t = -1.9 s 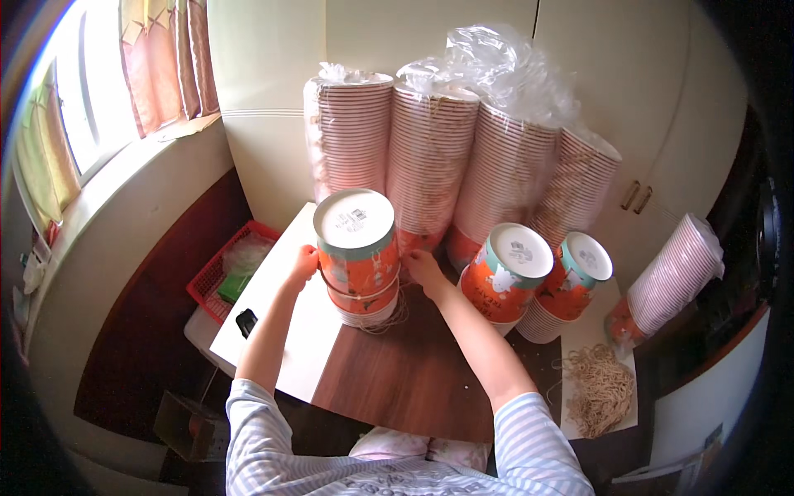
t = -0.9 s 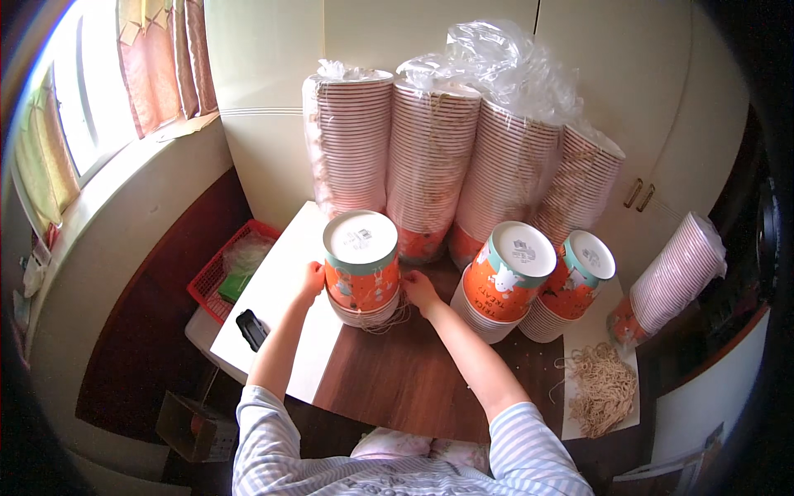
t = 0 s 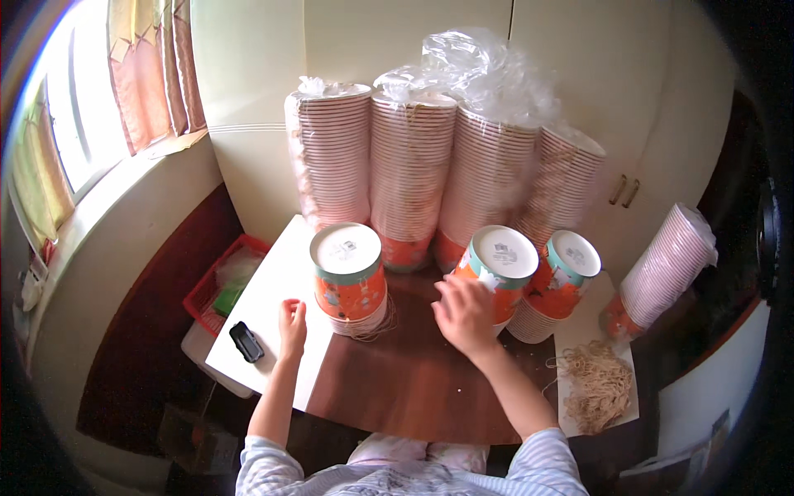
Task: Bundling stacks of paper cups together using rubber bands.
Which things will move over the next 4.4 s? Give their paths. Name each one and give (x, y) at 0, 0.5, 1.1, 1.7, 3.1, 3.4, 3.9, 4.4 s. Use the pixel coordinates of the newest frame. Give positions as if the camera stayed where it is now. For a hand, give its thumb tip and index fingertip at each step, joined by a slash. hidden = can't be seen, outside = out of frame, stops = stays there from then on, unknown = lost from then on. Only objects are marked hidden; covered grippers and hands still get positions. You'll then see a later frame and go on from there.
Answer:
orange paper cup with teal base: (499, 270) (482, 271) (509, 233) (531, 327) (465, 380) (381, 366) (375, 368) (465, 357)
left hand: (299, 304)/(296, 303) (416, 364)/(418, 351) (451, 349)/(463, 318) (474, 370)/(480, 346) (460, 385)/(476, 377) (414, 382)/(435, 380) (408, 383)/(428, 376) (447, 394)/(450, 370)
right hand: (435, 304)/(440, 283) (498, 276)/(504, 273) (545, 237)/(552, 236) (600, 340)/(596, 322) (551, 393)/(560, 373) (487, 395)/(496, 381) (458, 404)/(459, 392) (493, 386)/(501, 373)

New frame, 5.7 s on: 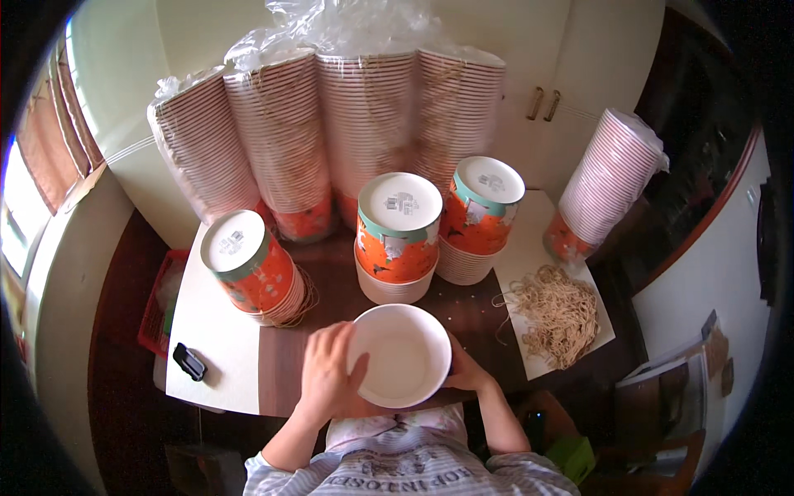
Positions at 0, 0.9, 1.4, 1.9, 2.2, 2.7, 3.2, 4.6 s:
strand of tan twine: hidden hidden hidden (499, 331) (501, 328) (490, 328) (487, 324) (451, 327)
left hand: (366, 358)/(352, 324) (407, 368)/(431, 336) (417, 370)/(431, 328) (350, 349)/(348, 323) (331, 358)/(324, 334) (342, 362)/(334, 340) (359, 351)/(358, 334) (357, 364)/(362, 365)
right hand: (427, 384)/(433, 325) (431, 379)/(435, 326) (430, 372)/(445, 327) (506, 335)/(506, 331) (504, 339)/(495, 335) (497, 332)/(501, 329) (400, 351)/(396, 345) (375, 364)/(371, 359)

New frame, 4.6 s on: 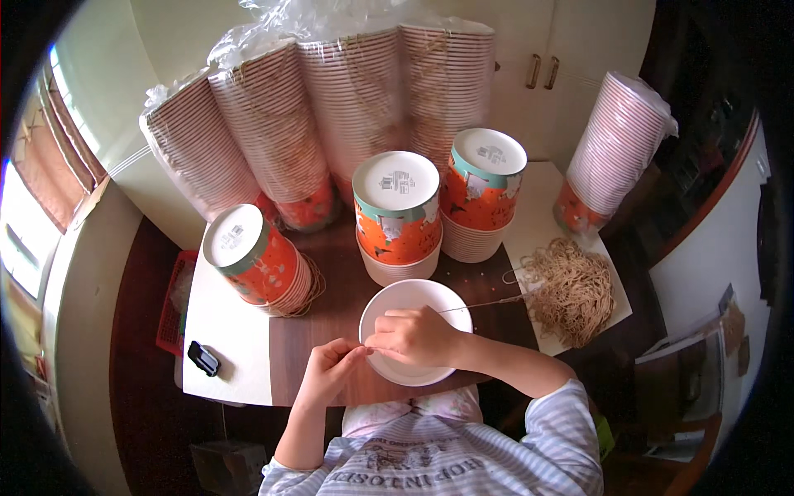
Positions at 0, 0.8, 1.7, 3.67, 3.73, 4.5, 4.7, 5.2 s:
strand of tan twine: (457, 308) (456, 307) (454, 312) (453, 313) (453, 313) (356, 359) (354, 360) (374, 348)
left hand: (362, 350)/(368, 350) (361, 353)/(358, 346) (356, 354)/(355, 343) (361, 360)/(361, 348) (361, 361)/(360, 348) (327, 369)/(330, 368) (279, 364)/(297, 371) (371, 354)/(373, 344)
right hand: (380, 349)/(375, 344) (376, 347)/(370, 342) (377, 348)/(374, 344) (373, 349)/(372, 345) (373, 349)/(372, 346) (382, 350)/(378, 345) (391, 351)/(391, 346) (387, 349)/(377, 340)

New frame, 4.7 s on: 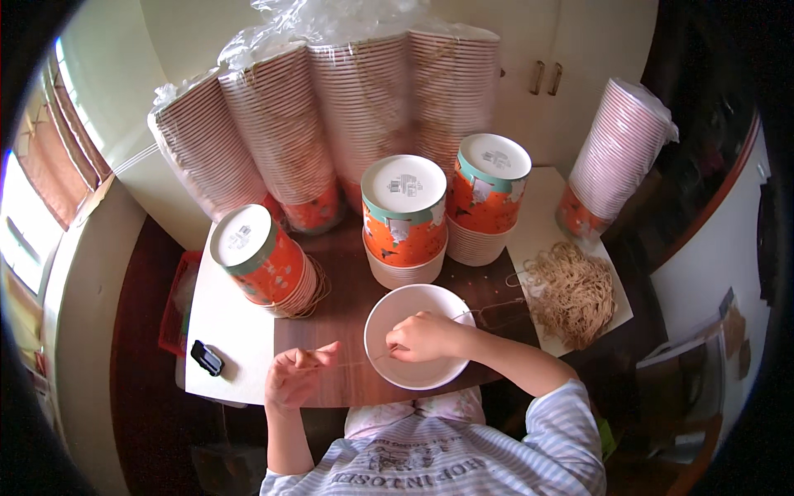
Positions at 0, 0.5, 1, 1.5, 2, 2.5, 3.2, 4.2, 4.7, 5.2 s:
strand of tan twine: (360, 361) (381, 349) (377, 347) (371, 356) (370, 350) (373, 357) stops
left hand: (286, 365)/(303, 371) (377, 355)/(379, 345) (370, 351)/(368, 351) (370, 359)/(364, 353) (361, 358)/(358, 344) (370, 368)/(368, 359) (369, 361)/(366, 353) (361, 360)/(366, 358) (366, 361)/(371, 352) (367, 358)/(362, 355)
right hand: (396, 353)/(396, 348) (393, 350)/(384, 341) (390, 352)/(389, 345) (382, 375)/(382, 362) (378, 355)/(377, 351) (377, 359)/(381, 352) (379, 356)/(379, 350) (381, 365)/(375, 355) (378, 359)/(378, 355) (379, 354)/(381, 349)

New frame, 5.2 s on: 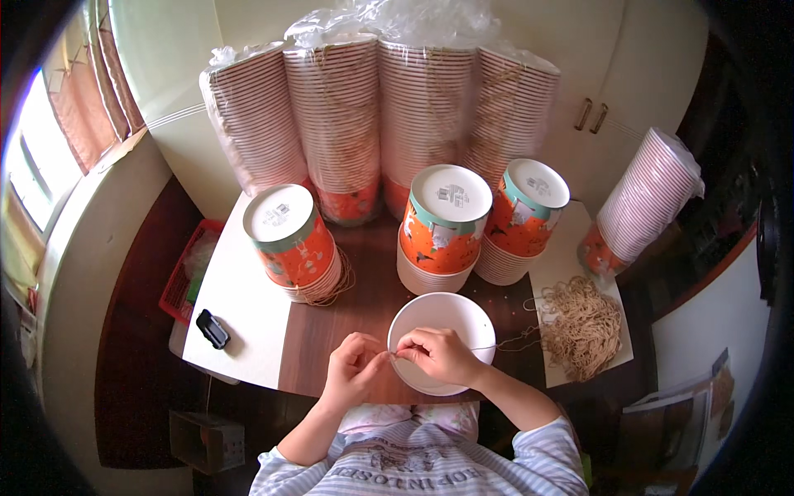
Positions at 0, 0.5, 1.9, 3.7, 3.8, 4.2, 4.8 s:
strand of tan twine: (393, 355) (388, 353) (392, 384) (421, 364) (421, 363) (418, 379) (416, 374)
left hand: (387, 355)/(382, 352) (371, 343)/(368, 345) (390, 402)/(392, 401) (420, 366)/(425, 368) (418, 368)/(422, 369) (415, 397)/(411, 394) (412, 379)/(416, 381)
right hand: (399, 354)/(403, 348) (403, 357)/(408, 353) (389, 422)/(389, 417) (407, 416)/(403, 410) (407, 416)/(404, 410) (407, 415)/(406, 412) (409, 432)/(412, 429)

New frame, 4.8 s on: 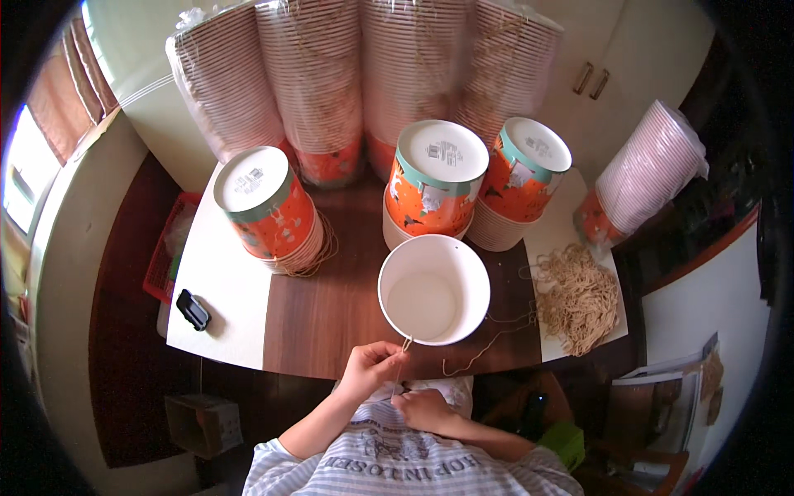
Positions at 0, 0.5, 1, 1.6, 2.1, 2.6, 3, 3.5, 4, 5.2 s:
strand of tan twine: (406, 347) (400, 368) (400, 365) (429, 370) (437, 354) (421, 325) (388, 295) (388, 279) (387, 275) (381, 308)
left hand: (402, 354)/(406, 357) (408, 335)/(412, 338) (407, 332)/(411, 336) (381, 337)/(392, 324) (423, 371)/(429, 341) (402, 341)/(405, 335) (381, 305)/(378, 298) (377, 280)/(377, 271) (373, 280)/(381, 274) (368, 323)/(375, 316)
right hand: (401, 408)/(404, 405) (405, 411)/(404, 408) (400, 415)/(403, 410) (498, 429)/(491, 441) unknown

